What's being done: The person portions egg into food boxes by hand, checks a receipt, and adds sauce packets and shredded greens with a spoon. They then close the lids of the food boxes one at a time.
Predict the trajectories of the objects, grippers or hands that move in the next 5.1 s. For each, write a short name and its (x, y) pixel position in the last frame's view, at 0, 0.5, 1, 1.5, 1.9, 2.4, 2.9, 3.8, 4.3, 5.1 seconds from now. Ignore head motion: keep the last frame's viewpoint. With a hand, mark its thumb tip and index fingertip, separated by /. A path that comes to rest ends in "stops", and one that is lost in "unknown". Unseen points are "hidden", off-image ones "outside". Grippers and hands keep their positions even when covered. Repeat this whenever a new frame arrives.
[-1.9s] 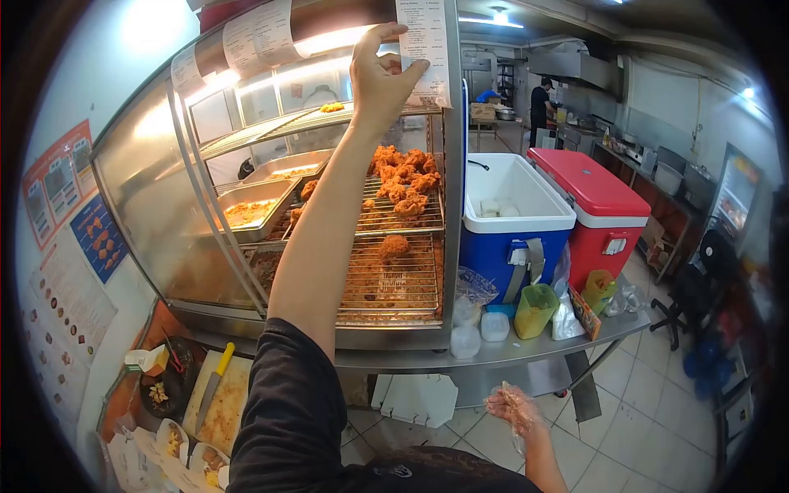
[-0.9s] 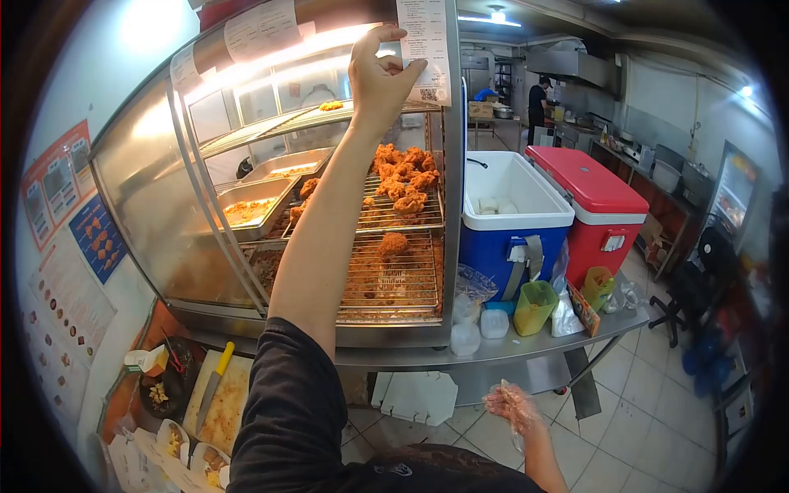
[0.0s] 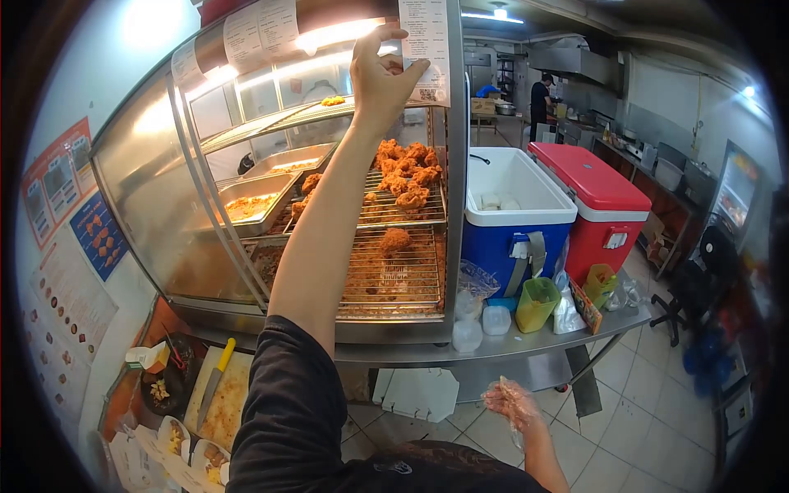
white paper receipt: (427, 52) (427, 54) (426, 52) (425, 50) outside stops
left hand: (424, 64)/(404, 37) (427, 64)/(402, 37) (428, 65)/(389, 29) (427, 64)/(386, 27) (353, 110)/(318, 85) (223, 425)/(200, 402) outside outside (100, 396)/(87, 382) (269, 375)/(306, 359)
right hand: (505, 380)/(498, 387) (502, 380)/(495, 386) (502, 381)/(495, 385) (502, 380)/(495, 385) (485, 383)/(478, 390) (309, 391)/(295, 411) (188, 465)/(188, 461) outside (251, 440)/(254, 440) (285, 407)/(299, 366)

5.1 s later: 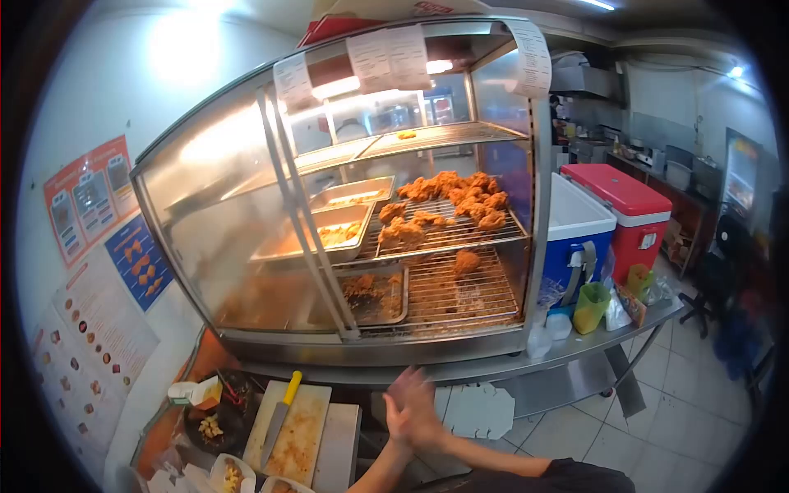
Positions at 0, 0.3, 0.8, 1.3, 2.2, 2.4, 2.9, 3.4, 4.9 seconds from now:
white paper receipt: (530, 57) (530, 57) outside hidden hidden hidden hidden hidden hidden
left hand: (379, 395)/(410, 375) (345, 390)/(353, 383) outside unknown
right hand: (414, 419)/(422, 377) (577, 189)/(580, 186) outside/(394, 490) unknown

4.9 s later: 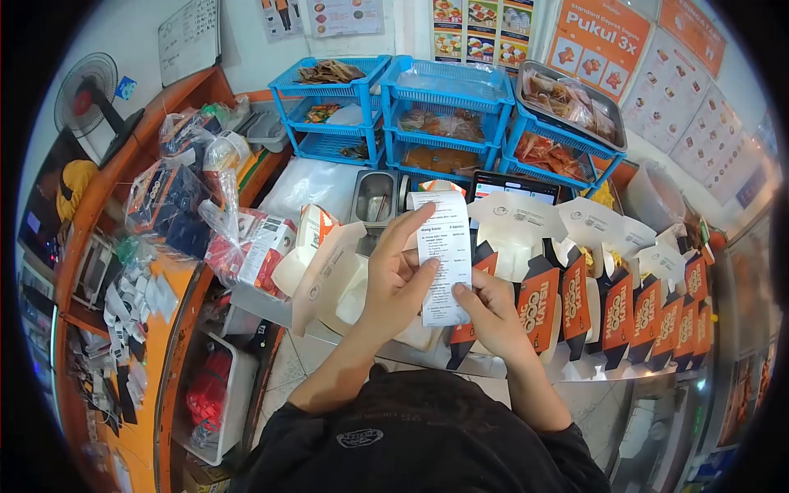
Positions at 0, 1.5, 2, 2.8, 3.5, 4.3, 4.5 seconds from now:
white paper receipt: (443, 258) (310, 293) (402, 246) (457, 267) (570, 300) (592, 289) (580, 290)
bunch of brown sauce packets: hidden (569, 64) (455, 210) (529, 266) (612, 284) (642, 273) hidden
left hand: (434, 264)/(431, 208) (315, 307)/(284, 278) (421, 237)/(420, 225) (471, 270)/(459, 257) (585, 295)/(571, 290) (596, 269)/(588, 265) (579, 286)/(575, 278)
right hand: (456, 286)/(440, 280) (573, 62)/(574, 52) (451, 206)/(445, 177) (523, 263)/(530, 246) (627, 273)/(613, 264) (652, 267)/(656, 256) (678, 195)/(675, 191)

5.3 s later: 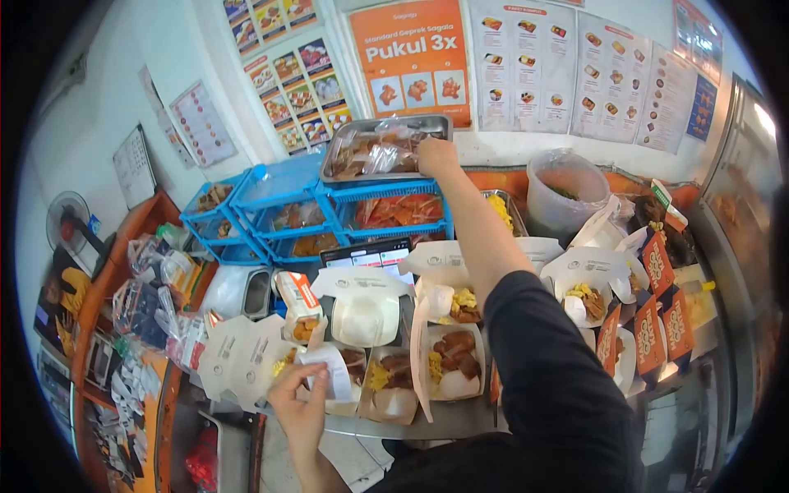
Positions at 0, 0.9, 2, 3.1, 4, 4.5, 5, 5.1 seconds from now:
white paper receipt: (325, 371) (394, 367) (482, 358) (497, 345) (365, 357) (294, 414) (302, 410) (303, 411)
brown sauce packet: (425, 155) (612, 325) hidden hidden hidden hidden hidden hidden
left hand: (317, 373)/(315, 370) (375, 355)/(376, 351) (464, 356)/(458, 327) (499, 368)/(487, 331) (374, 379)/(346, 353) (303, 423)/(271, 412) (307, 422)/(275, 408) (309, 423)/(278, 409)
right hand: (422, 148)/(426, 141) (635, 263)/(639, 238) (494, 369)/(482, 363) (549, 374)/(543, 377) (452, 252)/(452, 247) (400, 126)/(404, 126) (419, 154)/(419, 150) (419, 139)/(419, 132)

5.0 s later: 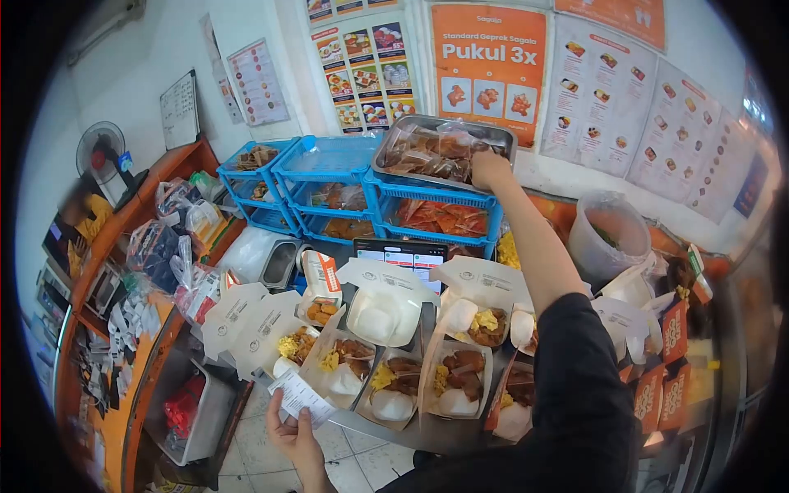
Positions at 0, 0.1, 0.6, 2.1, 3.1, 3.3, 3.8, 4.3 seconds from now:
white paper receipt: (302, 398) (303, 399) (374, 378) (612, 365) (577, 372) (556, 461) outside outside
brown sauce packet: (478, 160) (479, 160) (711, 341) (729, 320) hidden hidden hidden hidden
plastic tub of shredded greens: (609, 235) (609, 235) (609, 235) (609, 235) (662, 208) (691, 313) outside outside
black long-handled spoon: hidden hidden hidden hidden (646, 224) (646, 224) outside outside
left hand: (304, 410)/(276, 390) (306, 412)/(278, 391) (369, 390)/(346, 360) (610, 381)/(606, 357) (582, 397)/(565, 371) (694, 388)/(663, 358) outside outside
right hand: (478, 166)/(479, 161) (482, 151)/(484, 144) (709, 350)/(706, 351) (735, 313)/(726, 308) (691, 186)/(684, 196) (724, 234)/(709, 241) outside outside

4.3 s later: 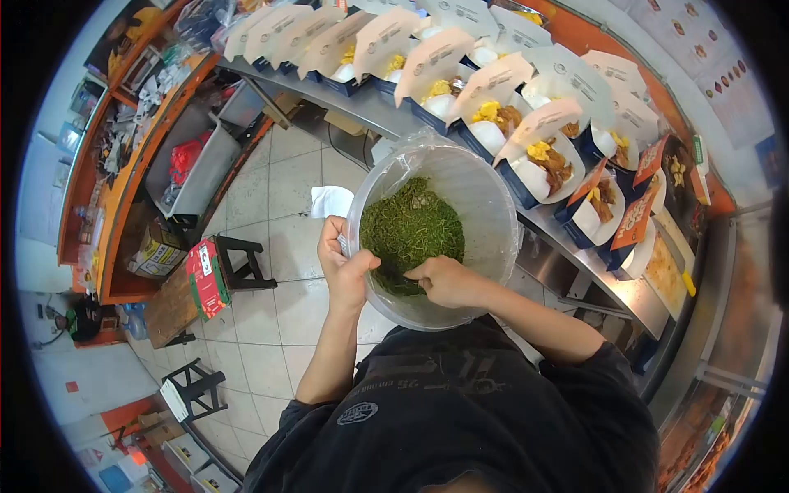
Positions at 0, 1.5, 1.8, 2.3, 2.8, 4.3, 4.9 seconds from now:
white paper receipt: (332, 203) (370, 212) (380, 209) (405, 212) (420, 207) (506, 277) (388, 239)
plastic tub of shredded greens: (430, 232) (456, 235) (467, 241) (486, 249) (492, 242) (550, 280) (481, 257)
black long-handled spoon: (404, 275) (540, 176) (452, 245) (452, 279) (621, 223) (664, 265) (517, 283)
left hand: (371, 253)/(353, 237) (413, 251)/(396, 240) (419, 260)/(401, 247) (440, 263)/(424, 249) (449, 255)/(437, 240) (528, 313)/(517, 304) (432, 284)/(411, 267)
right hand: (429, 281)/(407, 272) (535, 204)/(539, 178) (477, 268)/(463, 249) (479, 290)/(461, 277) (610, 252)/(616, 230) (657, 285)/(659, 269) (551, 254)/(555, 231)

